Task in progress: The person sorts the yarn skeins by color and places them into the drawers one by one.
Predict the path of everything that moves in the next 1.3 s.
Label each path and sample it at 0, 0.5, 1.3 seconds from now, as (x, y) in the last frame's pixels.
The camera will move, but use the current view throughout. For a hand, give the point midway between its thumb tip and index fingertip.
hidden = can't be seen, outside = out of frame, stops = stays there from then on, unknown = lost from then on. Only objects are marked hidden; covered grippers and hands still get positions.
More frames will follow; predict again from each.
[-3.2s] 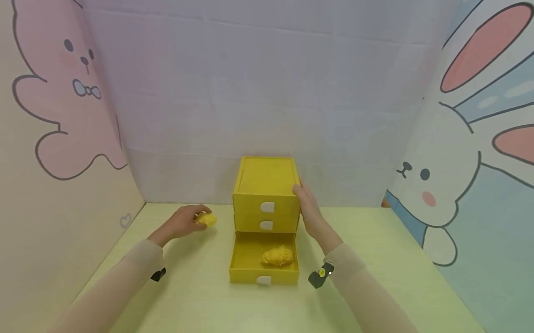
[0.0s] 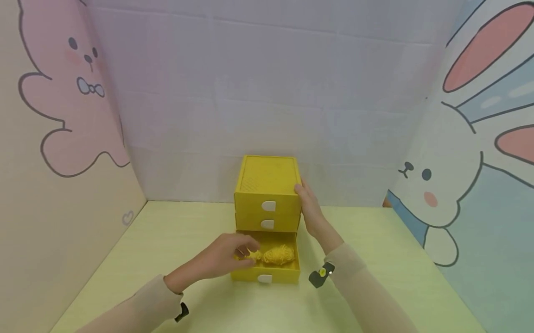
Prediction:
left hand: (257, 258) (257, 277) (265, 284)

